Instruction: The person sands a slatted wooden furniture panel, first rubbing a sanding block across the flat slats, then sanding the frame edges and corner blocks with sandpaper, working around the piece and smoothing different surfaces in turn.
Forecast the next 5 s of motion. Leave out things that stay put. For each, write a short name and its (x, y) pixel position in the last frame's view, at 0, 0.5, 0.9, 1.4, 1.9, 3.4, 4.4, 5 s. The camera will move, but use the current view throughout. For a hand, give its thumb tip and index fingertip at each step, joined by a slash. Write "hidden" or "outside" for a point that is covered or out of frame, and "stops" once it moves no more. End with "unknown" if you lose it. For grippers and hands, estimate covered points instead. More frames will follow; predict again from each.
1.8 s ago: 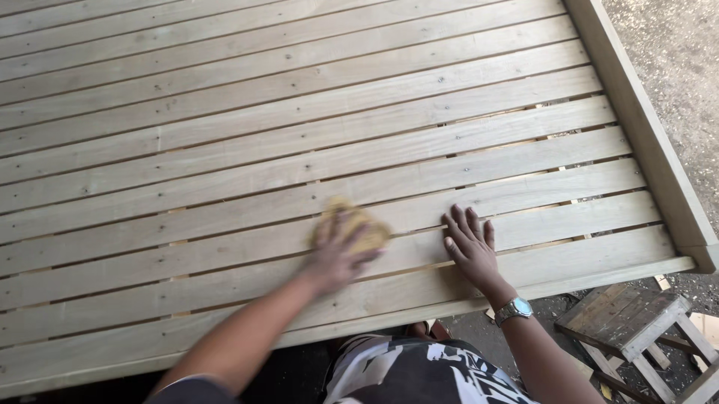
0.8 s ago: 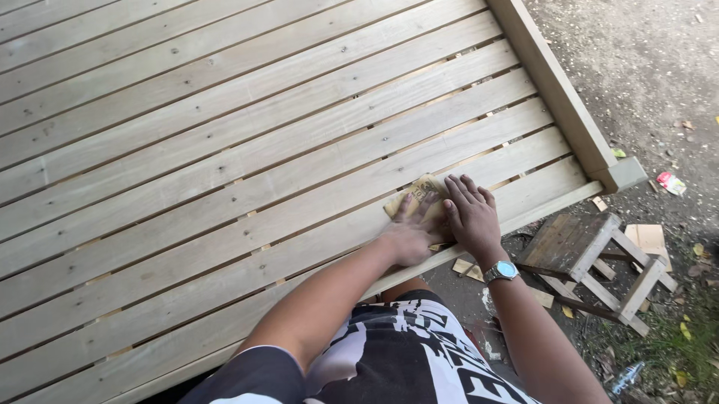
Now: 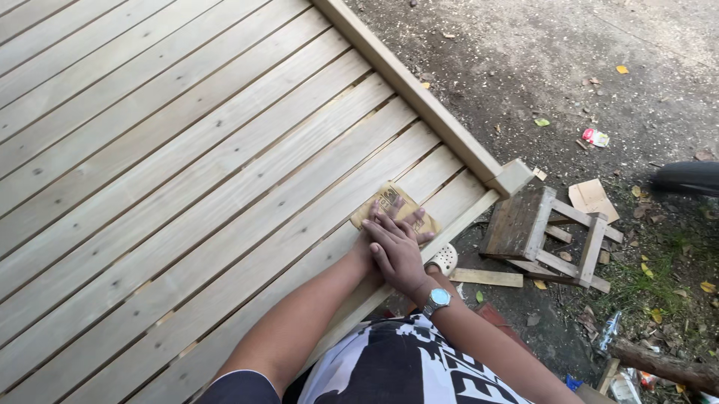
yellow-backed sandpaper sheet: (393, 214) (350, 121) (425, 163) (315, 56) (331, 71) (447, 217) (442, 225) (469, 206)
left hand: (407, 254)/(421, 227) (372, 99)/(351, 98) (449, 168)/(442, 138) (337, 61)/(330, 34) (347, 80)/(334, 49) (452, 203)/(433, 222) (456, 215)/(438, 233) (473, 199)/(454, 219)
right hand: (374, 242)/(369, 217) (483, 173)/(474, 178) (471, 185)/(455, 190) (486, 204)/(467, 195) (545, 162)/(514, 178) (478, 177)/(447, 196) (462, 199)/(422, 217) (460, 195)/(418, 210)

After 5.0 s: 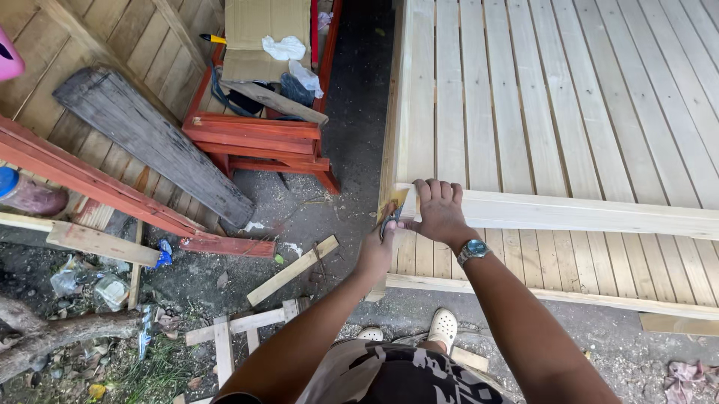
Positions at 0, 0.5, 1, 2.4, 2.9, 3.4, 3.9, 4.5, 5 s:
yellow-backed sandpaper sheet: (392, 210) (393, 201) (393, 181) (382, 200) (380, 194) (380, 182) (383, 187) (383, 200) (385, 193)
left hand: (396, 211)/(393, 192) (397, 204)/(394, 203) (397, 191)/(392, 195) (413, 202)/(388, 173) (411, 189)/(389, 166) (411, 184)/(394, 160) (410, 187)/(398, 163) (411, 201)/(404, 176) (412, 201)/(398, 172)

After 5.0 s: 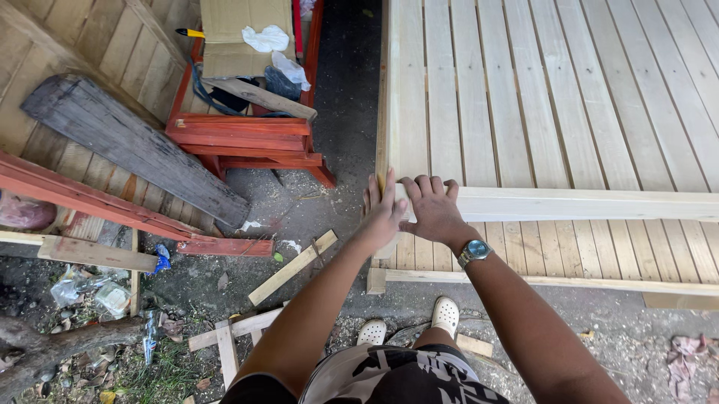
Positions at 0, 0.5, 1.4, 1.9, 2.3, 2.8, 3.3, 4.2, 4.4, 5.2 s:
yellow-backed sandpaper sheet: (379, 191) hidden hidden (366, 206) (382, 176) (386, 219) (381, 220) (381, 211) (376, 220) (380, 224)
left hand: (407, 198)/(392, 168) (364, 201)/(365, 189) (351, 203)/(356, 189) (412, 213)/(406, 187) (383, 175)/(389, 160) (374, 199)/(387, 190) (373, 210)/(384, 204) (372, 200)/(385, 191) (373, 202)/(385, 198) (371, 208)/(381, 199)
right hand: (397, 231)/(406, 183) (397, 230)/(404, 181) (426, 228)/(435, 184) (423, 223)/(436, 183) (414, 227)/(435, 180) (414, 231)/(435, 183) stops

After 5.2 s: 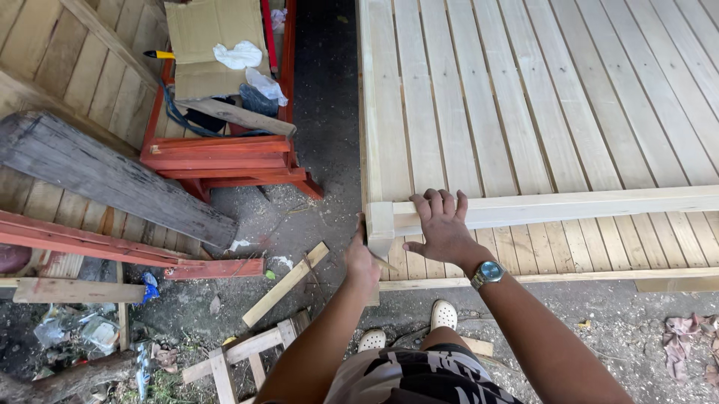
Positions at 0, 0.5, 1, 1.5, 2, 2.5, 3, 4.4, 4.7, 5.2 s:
yellow-backed sandpaper sheet: (368, 238) (364, 228) (367, 206) (387, 245) (382, 244) (374, 240) (377, 234) (419, 302) (409, 299) (387, 219)
left hand: (357, 222)/(368, 212) (357, 210)/(372, 198) (352, 190)/(371, 178) (352, 229)/(367, 227) (350, 209)/(372, 206) (349, 215)/(367, 208) (340, 213)/(359, 207) (407, 258)/(405, 266) (409, 257)/(401, 261) (375, 201)/(374, 183)
right hand: (404, 248)/(415, 196) (403, 249)/(414, 197) (405, 245)/(414, 194) (407, 244)/(414, 194) (416, 250)/(414, 198) (421, 248)/(414, 196) (423, 248)/(414, 196) (449, 277)/(421, 278) (426, 285)/(406, 276) (384, 239)/(403, 212)

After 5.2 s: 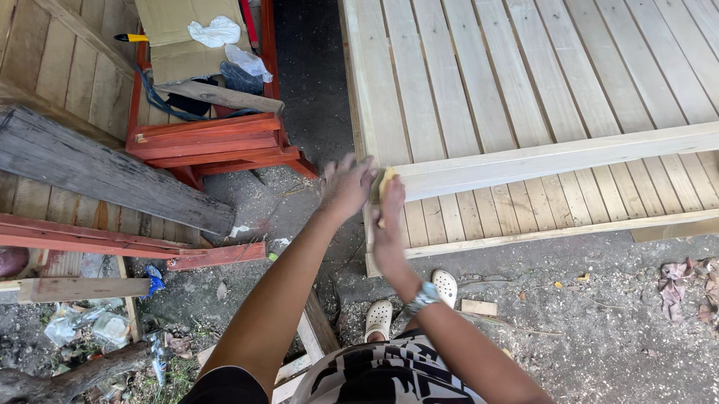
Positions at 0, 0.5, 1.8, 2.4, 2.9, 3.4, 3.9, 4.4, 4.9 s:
yellow-backed sandpaper sheet: (386, 186) (391, 227) (390, 230) (383, 197) (380, 186) (411, 238) (351, 194) (349, 152) (461, 161)
left hand: (372, 170)/(369, 152) (371, 172)/(372, 158) (367, 170)/(370, 157) (365, 167)/(369, 154) (366, 164)/(370, 153) (358, 175)/(350, 169) (353, 205)/(346, 201) (376, 163)/(355, 142) (482, 181)/(481, 143)
right hand: (385, 206)/(401, 178) (378, 224)/(372, 234) (394, 214)/(388, 209) (377, 201)/(393, 181) (378, 200)/(388, 181) (422, 222)/(412, 235) (434, 196)/(420, 194) (493, 163)/(490, 149) (571, 150)/(570, 139)

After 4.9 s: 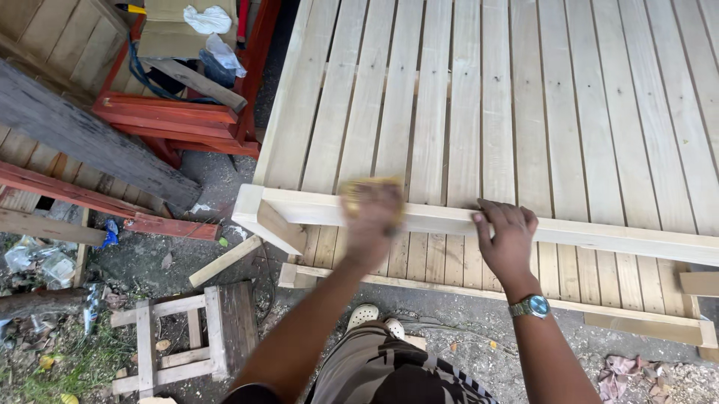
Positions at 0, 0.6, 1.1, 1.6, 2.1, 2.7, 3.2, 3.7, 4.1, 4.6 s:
yellow-backed sandpaper sheet: (372, 198) (289, 199) (293, 198) (479, 214) (453, 212) (490, 227) (305, 213) (293, 217) (340, 226) (309, 227)
left hand: (389, 223)/(394, 186) (316, 217)/(310, 192) (315, 201)/(288, 181) (504, 221)/(468, 206) (475, 214)/(436, 200) (500, 218)/(462, 213) (304, 203)/(317, 188) (295, 206)/(311, 195) (334, 215)/(348, 199) (305, 216)/(317, 203)
right hand: (475, 215)/(480, 204) (505, 212)/(505, 217) (488, 208)/(492, 211) (562, 207)/(544, 191) (585, 202)/(567, 196) (495, 204)/(478, 200) (449, 213)/(443, 199) (433, 259)/(421, 242) (446, 261)/(427, 240) (450, 261)/(434, 242)

